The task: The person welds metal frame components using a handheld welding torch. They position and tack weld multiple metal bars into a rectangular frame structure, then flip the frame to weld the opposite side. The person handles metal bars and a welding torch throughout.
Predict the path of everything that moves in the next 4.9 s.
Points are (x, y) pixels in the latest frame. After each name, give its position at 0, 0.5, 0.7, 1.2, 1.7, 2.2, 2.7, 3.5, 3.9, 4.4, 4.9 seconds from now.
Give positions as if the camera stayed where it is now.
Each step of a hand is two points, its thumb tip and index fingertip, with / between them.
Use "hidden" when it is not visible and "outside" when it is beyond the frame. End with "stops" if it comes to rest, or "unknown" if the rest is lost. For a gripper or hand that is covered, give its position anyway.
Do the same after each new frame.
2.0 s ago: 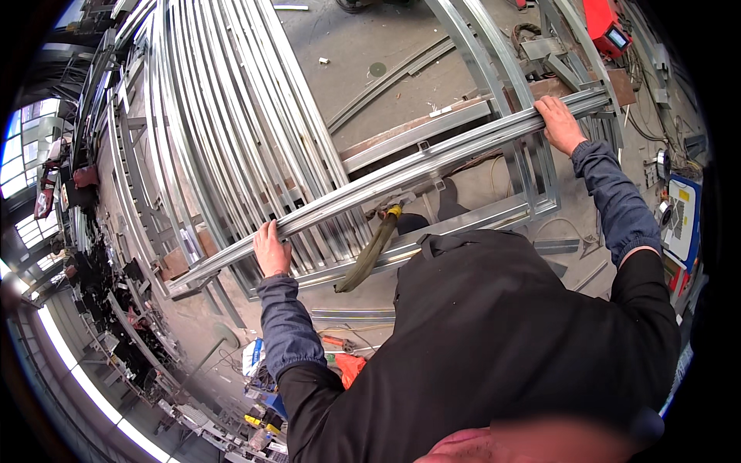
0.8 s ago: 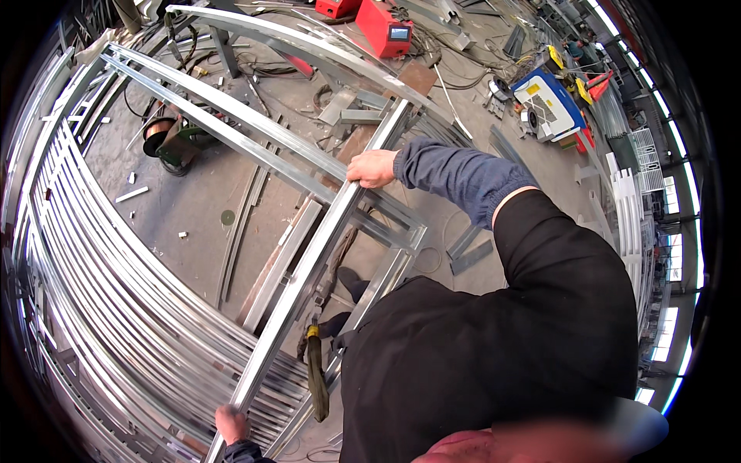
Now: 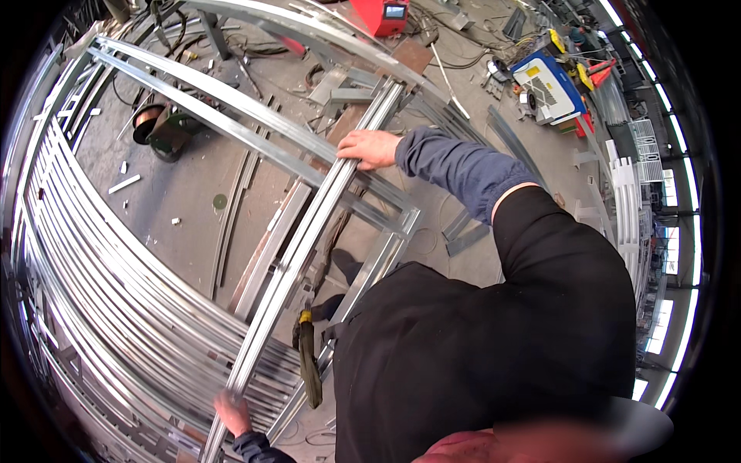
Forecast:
long galvanized metal rail: (289, 266) (288, 275) (284, 278) (283, 282) (279, 296) (272, 295) (276, 261) (276, 261) (276, 261) (276, 261) (299, 203)
welding torch with yellow-taped handle: (306, 314) (306, 314) (306, 314) (306, 314) (306, 314) (306, 314) (308, 317) (338, 323) (362, 293) (434, 163) (395, 172)
left hand: (243, 402)/(227, 390) (242, 400)/(228, 391) (242, 398)/(227, 389) (246, 397)/(230, 388) (248, 395)/(230, 387) (273, 372)/(257, 372) (313, 342)/(302, 343) (347, 436)/(334, 424) (343, 431)/(330, 415) (395, 274)/(380, 258) (334, 195)/(319, 184)
right hand: (362, 167)/(338, 156) (362, 162)/(340, 152) (364, 161)/(342, 150) (368, 158)/(346, 149) (369, 154)/(348, 146) (366, 149)/(339, 139) (365, 257)/(348, 256) (334, 310)/(327, 326) (380, 295)/(365, 296) (475, 149)/(442, 143) (434, 141)/(407, 139)

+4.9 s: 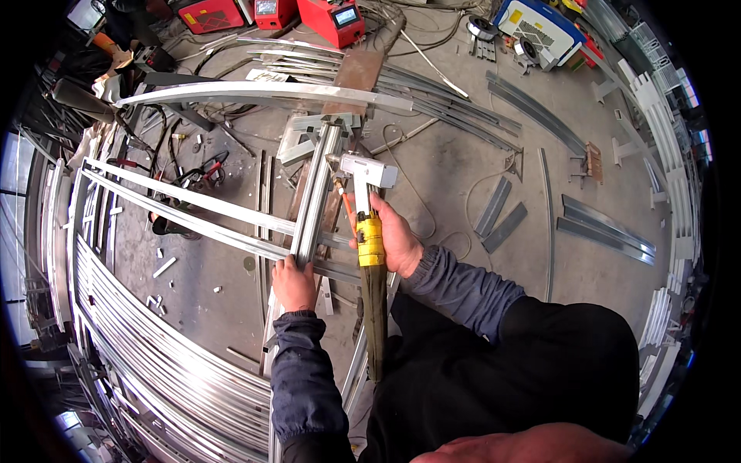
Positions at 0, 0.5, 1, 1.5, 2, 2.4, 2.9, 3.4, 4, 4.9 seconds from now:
long galvanized metal rail: (296, 266) (297, 266) (297, 263) (297, 263) (297, 262) (298, 262) (299, 261) (293, 305) stops
welding torch with yellow-taped handle: (367, 220) (363, 216) (362, 212) (361, 212) (359, 215) (358, 220) (356, 223) (354, 226) (210, 235) (274, 221)
left hand: (309, 265)/(293, 258) (308, 268)/(294, 261) (309, 270)/(285, 253) (310, 270)/(295, 258) (311, 270)/(294, 260) (311, 270)/(295, 260) (311, 269)/(296, 259) (333, 270)/(330, 261) (249, 352)/(227, 296) (264, 277)/(267, 252)
right hand: (375, 192)/(347, 199) (371, 185)/(344, 192) (368, 183)/(344, 191) (368, 183)/(344, 191) (365, 185)/(343, 194) (363, 189)/(340, 198) (361, 193)/(339, 201) (362, 202)/(343, 212) (213, 262)/(245, 179) (256, 205)/(266, 207)

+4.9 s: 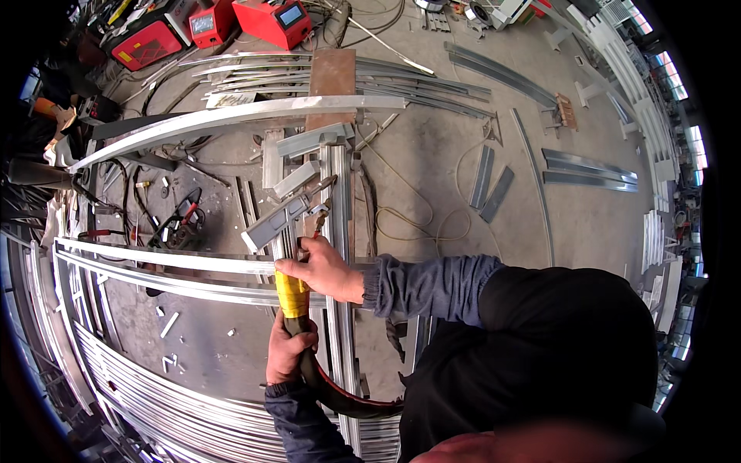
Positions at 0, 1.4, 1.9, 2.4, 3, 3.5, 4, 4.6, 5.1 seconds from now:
welding torch with yellow-taped handle: (288, 264) (289, 260) (288, 263) (289, 265) (289, 267) (295, 327) (406, 407) (405, 393) (406, 392)
left hand: (314, 337)/(303, 307) (311, 331)/(304, 308) (310, 334)/(302, 312) (310, 335)/(303, 314) (311, 338)/(303, 317) (342, 400)/(310, 359) (430, 443)/(394, 427) (435, 424)/(402, 411) (434, 422)/(400, 410)
right hand: (278, 264)/(286, 259) (280, 259)/(287, 256) (279, 262)/(288, 260) (278, 265)/(286, 260) (278, 267)/(289, 266) (286, 323)/(279, 293) (400, 406)/(378, 396) (395, 377)/(380, 382) (392, 381)/(380, 381)

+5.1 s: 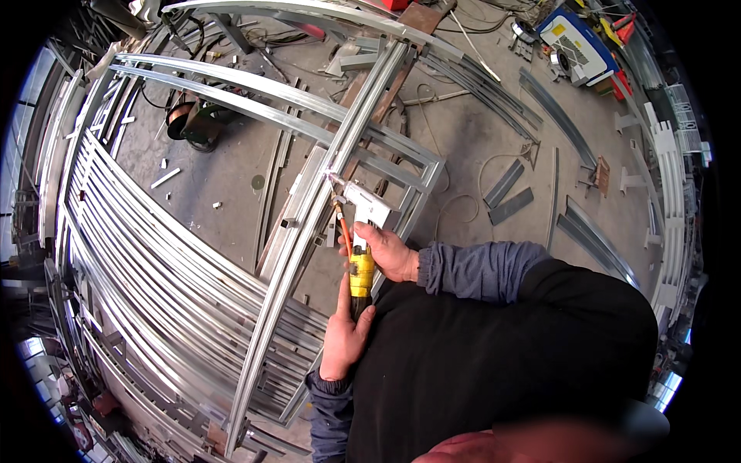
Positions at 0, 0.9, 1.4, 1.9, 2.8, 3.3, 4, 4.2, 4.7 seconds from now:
welding torch with yellow-taped handle: (362, 251) (359, 255) (357, 258) (355, 262) (324, 273) (249, 239) (256, 224) stops
left hand: (374, 309)/(344, 277) (370, 314)/(342, 281) (367, 316)/(340, 283) (365, 318)/(338, 285) (339, 337)/(303, 301) (232, 322)/(222, 269) (233, 291)/(237, 248) stops
right hand: (356, 222)/(342, 232) (354, 229)/(340, 238) (352, 233)/(338, 241) (350, 236)/(336, 244) (315, 267)/(311, 244) (239, 215)/(238, 235) (252, 206)/(251, 225) stops

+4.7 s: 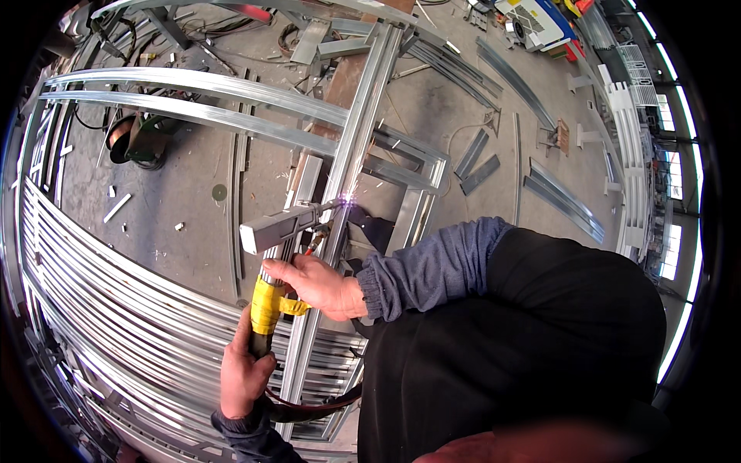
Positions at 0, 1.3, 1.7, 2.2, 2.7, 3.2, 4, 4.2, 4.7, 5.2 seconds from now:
welding torch with yellow-taped handle: (271, 275) (269, 286) (272, 297) (298, 389) (314, 343) (296, 305) (294, 297) stops
left hand: (270, 361)/(251, 308) (269, 369)/(250, 317) (276, 379)/(254, 328) (384, 419)/(321, 413) (359, 395)/(303, 378) (310, 374)/(283, 334) (305, 369)/(282, 330) stops
right hand: (266, 261)/(265, 280) (264, 272)/(263, 287) (265, 286)/(268, 280) (291, 395)/(263, 373) (313, 347)/(301, 331) (286, 294)/(285, 303) (284, 284)/(284, 295) stops

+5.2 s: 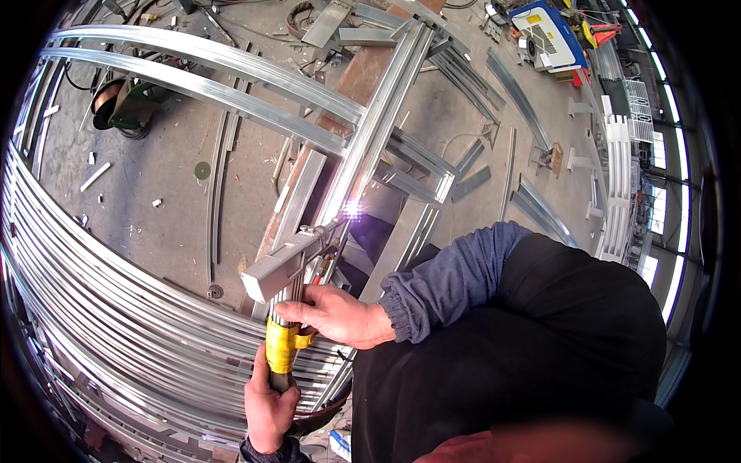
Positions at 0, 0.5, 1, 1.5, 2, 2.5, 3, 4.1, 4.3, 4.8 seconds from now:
long galvanized metal rail: (324, 235) (324, 235) (324, 235) (324, 235) (324, 235) (289, 244) (282, 266) stops
welding torch with yellow-taped handle: (282, 314) (282, 316) (285, 322) (304, 407) (348, 389) (371, 390) (357, 375) (351, 367) stops
left hand: (292, 386)/(267, 344) (291, 388)/(266, 346) (299, 396)/(270, 354) (371, 409)/(306, 418) (296, 391)/(271, 396) (271, 385)/(254, 385) (273, 386)/(257, 385) stops
right hand: (278, 305)/(275, 313) (277, 309)/(274, 316) (279, 315)/(274, 316) (303, 426)/(258, 382) (347, 411)/(263, 381) (383, 407)/(361, 381) (370, 387)/(360, 365) (362, 381)/(352, 356) stops

